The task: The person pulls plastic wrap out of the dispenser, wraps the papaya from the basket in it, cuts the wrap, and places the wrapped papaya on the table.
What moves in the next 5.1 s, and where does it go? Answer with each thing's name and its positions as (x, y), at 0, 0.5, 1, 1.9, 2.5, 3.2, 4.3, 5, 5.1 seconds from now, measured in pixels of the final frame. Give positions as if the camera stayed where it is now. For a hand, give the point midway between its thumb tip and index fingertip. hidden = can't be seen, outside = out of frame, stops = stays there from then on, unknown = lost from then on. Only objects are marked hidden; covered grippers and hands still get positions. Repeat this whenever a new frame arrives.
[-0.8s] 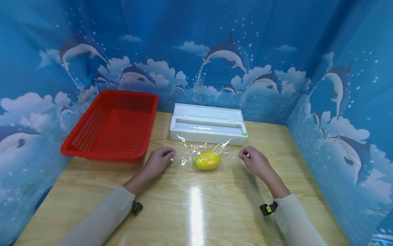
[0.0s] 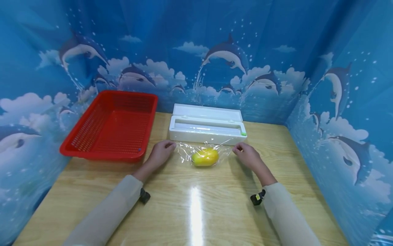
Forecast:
yellow papaya: (206, 157) (206, 157) (206, 157) (206, 157) (205, 154) (205, 152) (205, 146) stops
clear plastic wrap sheet: (205, 152) (204, 152) (204, 151) (203, 151) (204, 151) (205, 150) (204, 145) stops
left hand: (175, 144) (174, 146) (174, 148) (174, 149) (198, 154) (201, 152) (201, 145) stops
right hand: (234, 149) (231, 152) (229, 155) (229, 155) (219, 151) (211, 153) (210, 145) stops

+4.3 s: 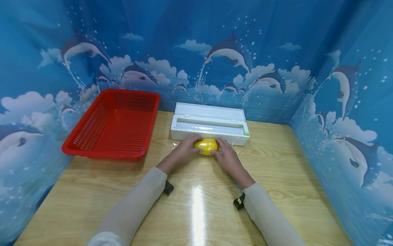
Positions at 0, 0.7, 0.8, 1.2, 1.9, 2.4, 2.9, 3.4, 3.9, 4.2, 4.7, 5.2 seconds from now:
left hand: (203, 145) (202, 142) (202, 142) (202, 143) (211, 139) (225, 135) (236, 134) (243, 132) (247, 133) (247, 134) (247, 134) (244, 133)
right hand: (212, 145) (212, 143) (212, 143) (212, 143) (222, 139) (241, 130) stops

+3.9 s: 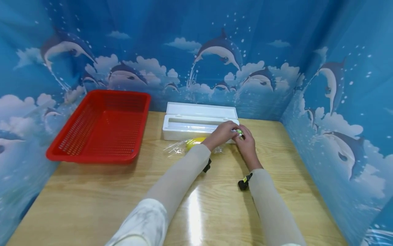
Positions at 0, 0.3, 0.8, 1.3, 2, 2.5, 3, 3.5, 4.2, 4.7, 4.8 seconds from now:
green slide cutter: (239, 132) (239, 132) (239, 132) (236, 131) hidden hidden hidden (166, 125) hidden hidden hidden
left hand: (239, 131) (240, 132) (239, 132) (236, 131) (218, 132) (182, 129) (169, 123) (166, 125) (175, 127) stops

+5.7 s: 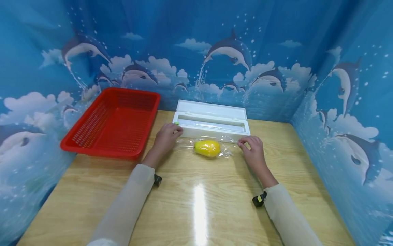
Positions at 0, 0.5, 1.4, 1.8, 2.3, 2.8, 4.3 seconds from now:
left hand: (182, 131) (179, 132) (179, 149) (180, 151) (183, 146) (184, 148) (190, 141)
right hand: (238, 143) (241, 146) (232, 154) (227, 151) (223, 153) (225, 151) (223, 159)

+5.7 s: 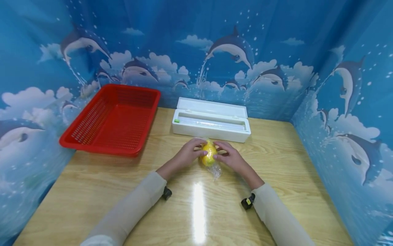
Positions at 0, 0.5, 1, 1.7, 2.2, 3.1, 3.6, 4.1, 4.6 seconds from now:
right hand: (213, 150) (212, 154) (213, 154) (218, 169) (213, 181) (210, 177) (212, 163) (212, 155) (213, 154)

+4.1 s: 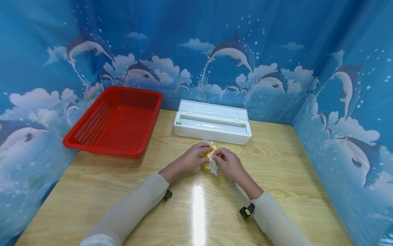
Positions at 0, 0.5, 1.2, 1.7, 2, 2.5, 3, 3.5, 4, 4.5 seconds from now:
right hand: (213, 157) (214, 155) (210, 164) (210, 160) (210, 155) (211, 153) (210, 155) (212, 155) stops

